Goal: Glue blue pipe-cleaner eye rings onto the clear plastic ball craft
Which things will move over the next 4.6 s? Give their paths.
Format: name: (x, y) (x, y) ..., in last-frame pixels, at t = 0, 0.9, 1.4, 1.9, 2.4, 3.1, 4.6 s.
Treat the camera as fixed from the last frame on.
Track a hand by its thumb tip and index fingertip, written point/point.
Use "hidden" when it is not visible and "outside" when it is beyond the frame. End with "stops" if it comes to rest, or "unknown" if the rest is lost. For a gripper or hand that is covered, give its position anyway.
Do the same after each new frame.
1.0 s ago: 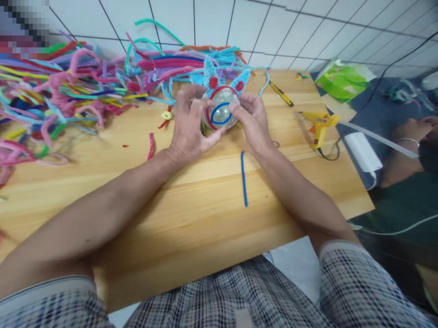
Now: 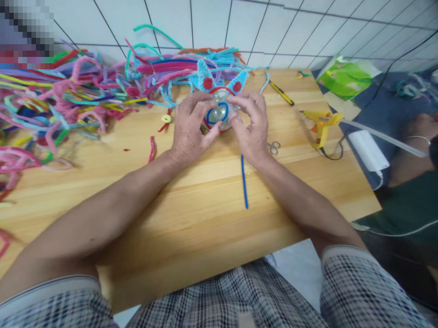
right hand: (230, 112)/(223, 102) (222, 115)/(220, 102) (221, 115)/(222, 105) (220, 117)/(221, 105) (222, 119)/(219, 105) (222, 119)/(219, 103) (258, 113)/(258, 110)

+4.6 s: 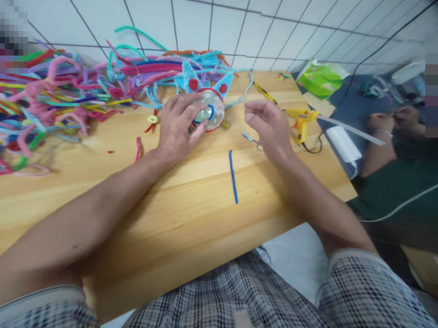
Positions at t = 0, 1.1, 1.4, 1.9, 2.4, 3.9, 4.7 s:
yellow hot glue gun: (303, 118) (275, 102) (265, 97) (254, 95) (250, 98) (248, 99) (246, 99)

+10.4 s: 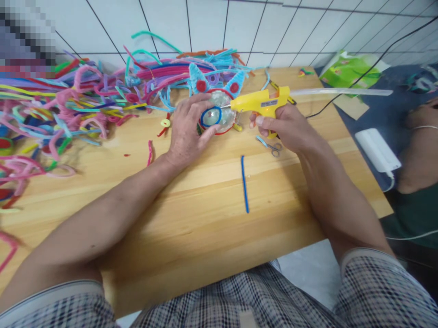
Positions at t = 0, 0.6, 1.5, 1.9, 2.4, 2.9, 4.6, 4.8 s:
yellow hot glue gun: (263, 102) (264, 102) (264, 102) (264, 102) (264, 102) (263, 102) (325, 120) (325, 119)
right hand: (248, 119)/(261, 128) (248, 120)/(259, 125) (247, 120)/(260, 122) (246, 119)/(259, 123) (247, 119)/(260, 122) (246, 118)/(258, 122) (308, 141)/(316, 138) (272, 142)/(280, 127)

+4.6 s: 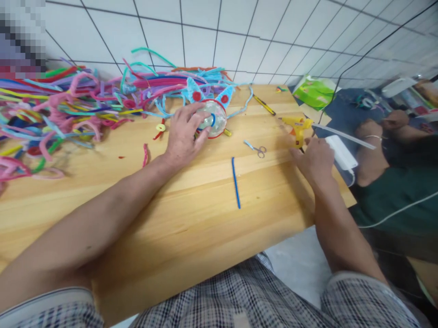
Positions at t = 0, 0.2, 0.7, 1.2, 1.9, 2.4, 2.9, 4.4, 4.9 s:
left hand: (210, 130)/(209, 116) (209, 131)/(210, 116) (212, 131)/(214, 117) (209, 130)/(214, 118) (210, 130)/(214, 118) (212, 131)/(214, 117) (212, 133)/(213, 113) (192, 111)/(201, 106) (218, 138)/(203, 99)
right hand: (287, 145)/(293, 142) (258, 144)/(264, 131) (213, 118)/(224, 98) (210, 118)/(220, 98) (209, 111)/(218, 96) (218, 105)/(223, 101) (211, 112)/(219, 101) unknown

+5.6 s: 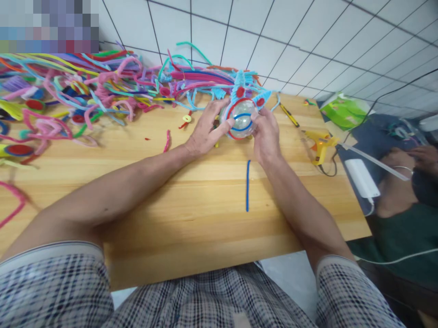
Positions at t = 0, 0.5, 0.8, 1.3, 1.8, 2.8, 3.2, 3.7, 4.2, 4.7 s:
clear plastic ball craft with blue ears: (242, 118) (235, 120) stops
blue pipe-cleaner ring: (241, 122) (233, 127) (234, 127) (233, 128) (230, 125) (226, 117) (226, 120) (226, 120) (225, 125) (227, 124)
left hand: (232, 125)/(234, 102) (232, 124)/(232, 104) (233, 123)/(230, 109) (233, 124)/(229, 109) (230, 123)/(226, 114) (236, 135)/(225, 108) (236, 140)/(227, 110) (234, 142)/(226, 107) (235, 142)/(223, 108) (232, 141)/(225, 110)
right hand: (249, 111)/(250, 107) (241, 118)/(250, 106) (242, 115)/(246, 107) (243, 114)/(245, 105) (253, 109)/(248, 113) (270, 138)/(265, 145) (245, 152)/(250, 133) (238, 156)/(242, 129) (239, 157)/(242, 130) (239, 154)/(241, 133)

